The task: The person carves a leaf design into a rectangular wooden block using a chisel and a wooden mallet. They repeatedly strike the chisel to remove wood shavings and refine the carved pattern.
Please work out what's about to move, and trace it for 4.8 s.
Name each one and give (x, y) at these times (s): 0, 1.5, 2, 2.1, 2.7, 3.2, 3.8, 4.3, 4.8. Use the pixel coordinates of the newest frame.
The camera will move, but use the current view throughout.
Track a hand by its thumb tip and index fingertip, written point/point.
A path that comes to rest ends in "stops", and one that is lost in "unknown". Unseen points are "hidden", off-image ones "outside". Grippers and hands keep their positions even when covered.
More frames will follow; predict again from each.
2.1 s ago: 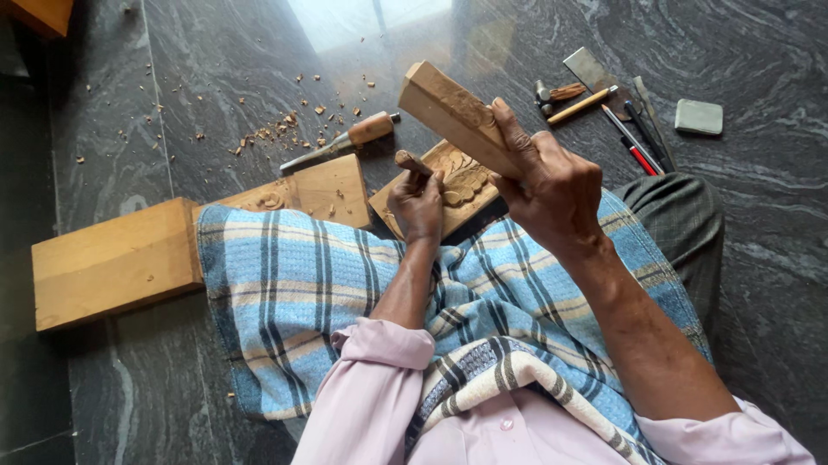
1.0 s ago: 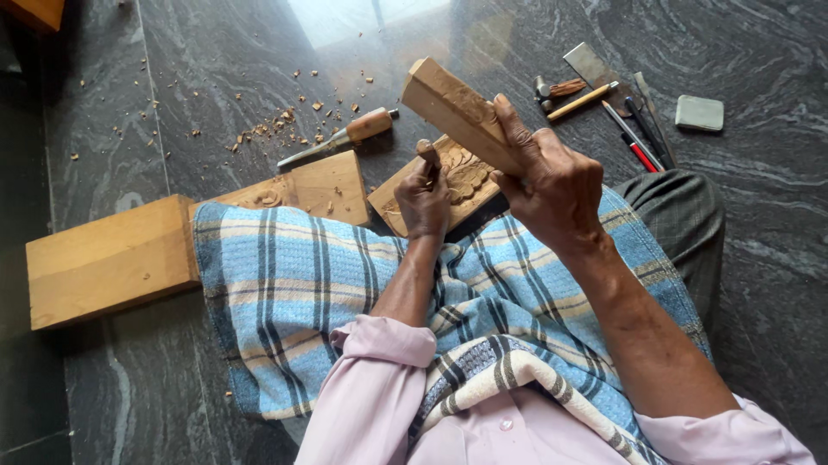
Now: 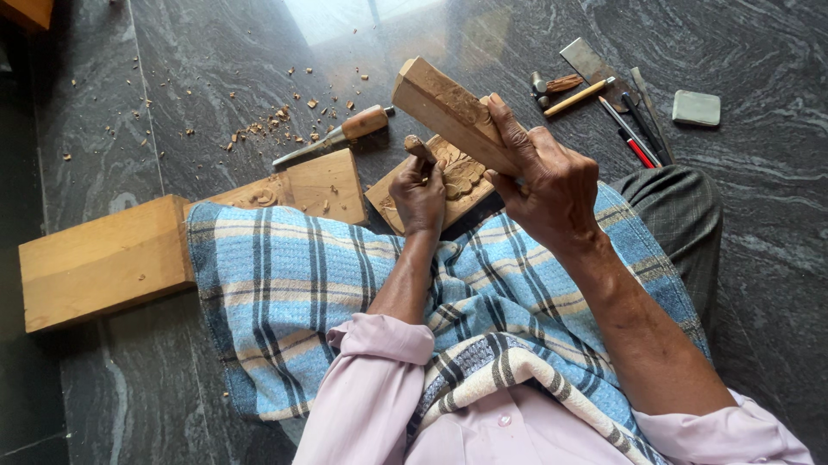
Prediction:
wooden mallet: (457, 115) (463, 127) (471, 107) (466, 103) (478, 111) (466, 104) (450, 134) (465, 112) (464, 107)
small carving chisel: (420, 154) (441, 162) (426, 152) (431, 151) (423, 150) (426, 149) (439, 160) (428, 147) (429, 146)
left hand: (439, 161)/(440, 157) (445, 160)/(446, 151) (443, 161)/(445, 160) (444, 158)/(447, 157) (443, 158)/(443, 156) (447, 156)/(448, 156) (452, 150)/(457, 149) (449, 153)/(449, 150) (450, 154)/(451, 152)
right hand: (486, 168)/(497, 101) (498, 171)/(495, 108) (496, 160)/(518, 93) (490, 158)/(524, 95) (502, 170)/(516, 96) (489, 161)/(522, 95) (494, 161)/(470, 117) (493, 167)/(504, 98) (490, 163)/(511, 97)

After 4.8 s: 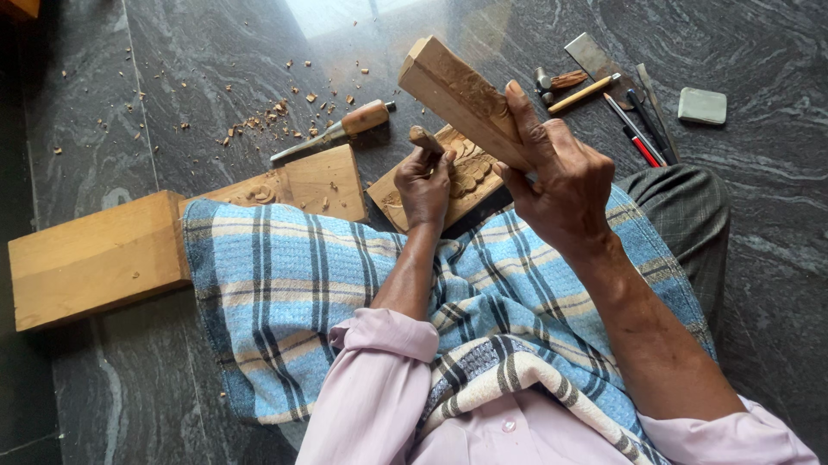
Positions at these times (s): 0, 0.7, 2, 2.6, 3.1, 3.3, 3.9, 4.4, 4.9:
wooden mallet: (466, 103) (476, 106) (482, 95) (476, 89) (520, 87) (563, 74) (560, 82) stops
small carving chisel: (428, 143) (428, 141) (434, 140) (447, 141) (372, 132) (371, 140) (402, 141) (420, 162) (433, 149)
left hand: (450, 152)/(451, 149) (452, 147)/(453, 150) (456, 151)/(456, 148) (462, 152)/(465, 146) (404, 129)/(398, 129) (402, 133)/(397, 132) (426, 145)/(426, 144) (440, 166)/(441, 163) (456, 157)/(456, 157)
right hand: (491, 161)/(515, 94) (502, 162)/(517, 89) (507, 152)/(534, 81) (496, 147)/(542, 79) (527, 142)/(571, 72) (537, 140)/(594, 68) (535, 150)/(590, 75) stops

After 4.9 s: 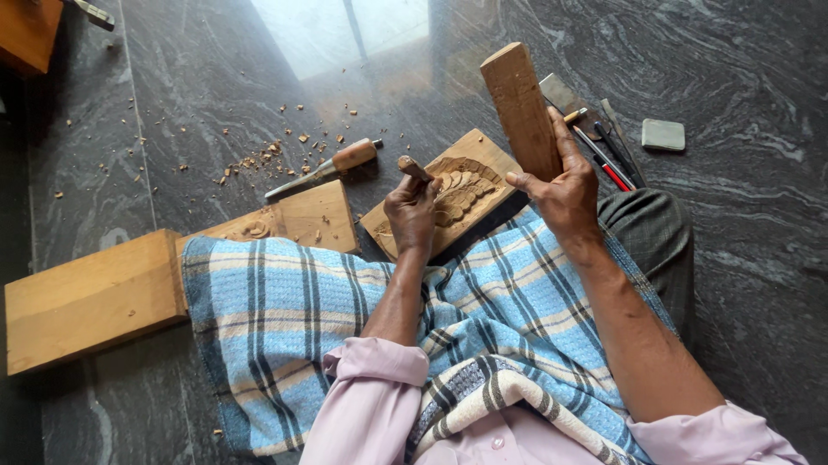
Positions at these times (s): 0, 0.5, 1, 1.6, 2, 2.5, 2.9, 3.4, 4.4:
wooden mallet: (523, 114) (522, 113) (519, 114) (516, 115) (466, 136) (491, 125) (489, 124) (490, 120) (473, 128)
small carving chisel: (418, 173) (426, 170) (428, 167) (428, 165) (442, 171) (433, 166) (439, 166) (429, 163) (444, 161)
left hand: (439, 179)/(439, 179) (445, 178)/(446, 178) (448, 176)/(448, 174) (449, 176)/(449, 173) stops
right hand: (508, 174)/(552, 107) (506, 173)/(549, 106) (506, 173)/(549, 106) (504, 173)/(546, 105) (492, 182)/(501, 149) (503, 179)/(528, 108) (496, 174)/(528, 109) (510, 174)/(532, 108) (501, 173)/(514, 111)

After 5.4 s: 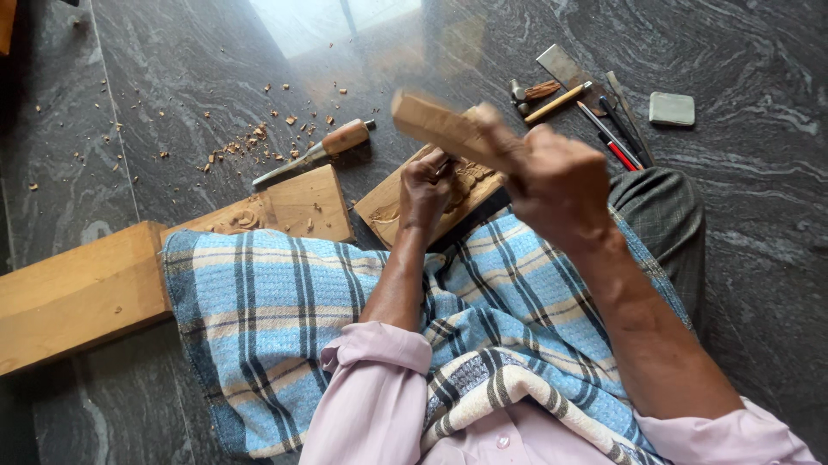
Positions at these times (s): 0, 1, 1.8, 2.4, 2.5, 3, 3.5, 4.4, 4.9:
wooden mallet: (458, 134) (488, 100) (493, 102) (480, 112) (502, 92) (513, 90) (490, 127) (546, 93) (529, 130)
small carving chisel: (442, 167) (447, 149) (442, 145) (462, 149) (464, 144) (451, 142) (467, 154) (401, 133) (349, 127)
left hand: (455, 165)/(463, 158) (457, 161)/(464, 153) (456, 159)/(461, 153) (461, 167)/(475, 150) (462, 168)/(472, 150) (466, 161)/(472, 153) (475, 163)/(484, 150) (429, 138)/(429, 137) (373, 126)/(377, 124)
right hand: (503, 158)/(485, 112) (499, 156)/(543, 88) (510, 159)/(537, 89) (512, 151)/(521, 91) (521, 146)/(549, 80) (520, 153)/(558, 79) (530, 157)/(526, 100) (539, 158)/(586, 79) (522, 173)/(536, 166)

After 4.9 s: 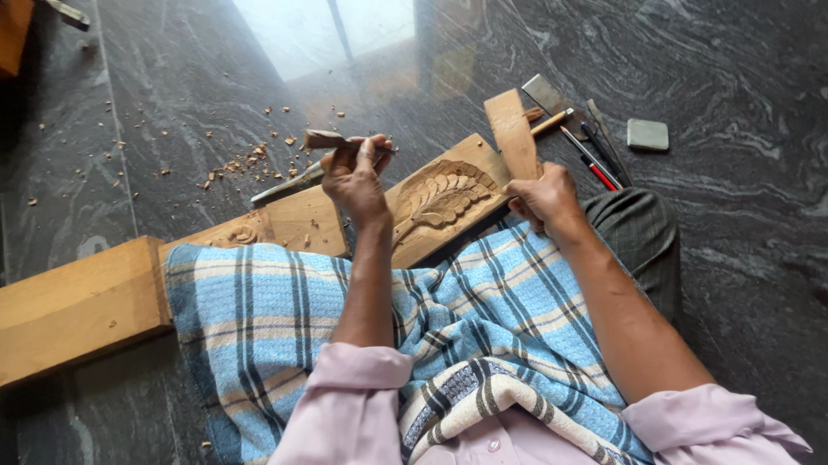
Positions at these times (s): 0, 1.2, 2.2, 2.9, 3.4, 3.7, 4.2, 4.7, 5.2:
wooden mallet: (515, 146) (474, 169) (487, 157) (528, 146) (524, 147) stops
small carving chisel: (345, 142) (304, 150) (299, 152) (307, 161) (328, 167) (349, 175) (386, 198) stops
wooden block with leaf carving: (437, 200) (413, 212) (420, 207) stops
left hand: (367, 142)/(371, 140) (333, 152)/(333, 148) (324, 153)/(324, 147) (341, 162)/(338, 155) (355, 175)/(351, 166) (377, 188)/(374, 182) (402, 205)/(405, 202) stops
right hand: (508, 186)/(522, 180) (484, 213)/(493, 193) (489, 202)/(498, 189) (513, 187)/(512, 178) stops

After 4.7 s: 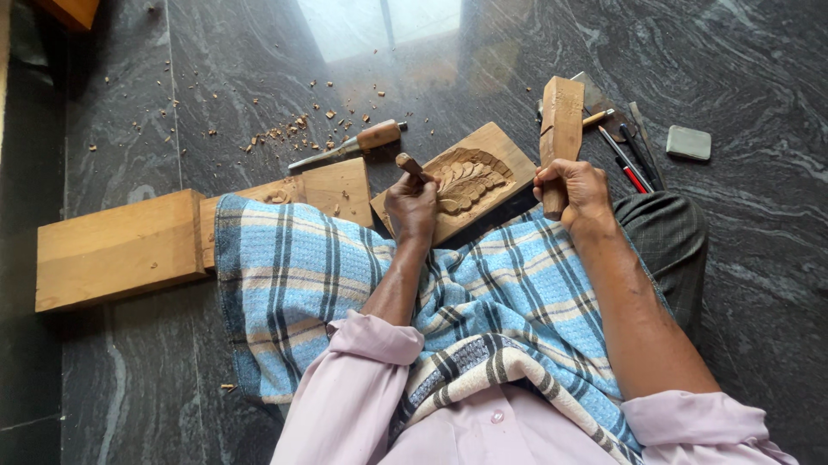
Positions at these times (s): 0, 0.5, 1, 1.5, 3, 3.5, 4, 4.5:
wooden mallet: (560, 136) (558, 137) (548, 129) (496, 78) (521, 141) (517, 137) (516, 135) (502, 128)
small carving chisel: (415, 171) (420, 173) (414, 171) (421, 168) (392, 185) (406, 165) stops
left hand: (434, 182)/(436, 178) (435, 183)/(439, 178) (431, 181)/(435, 177) (435, 182)/(439, 178) (410, 182)/(410, 180) (428, 175)/(425, 173) stops
right hand: (545, 173)/(544, 166) (543, 173)/(542, 165) (536, 180)/(538, 165) (512, 137)/(532, 79) (525, 192)/(547, 136) (523, 188)/(545, 130) (523, 188)/(543, 130) (508, 181)/(531, 121)

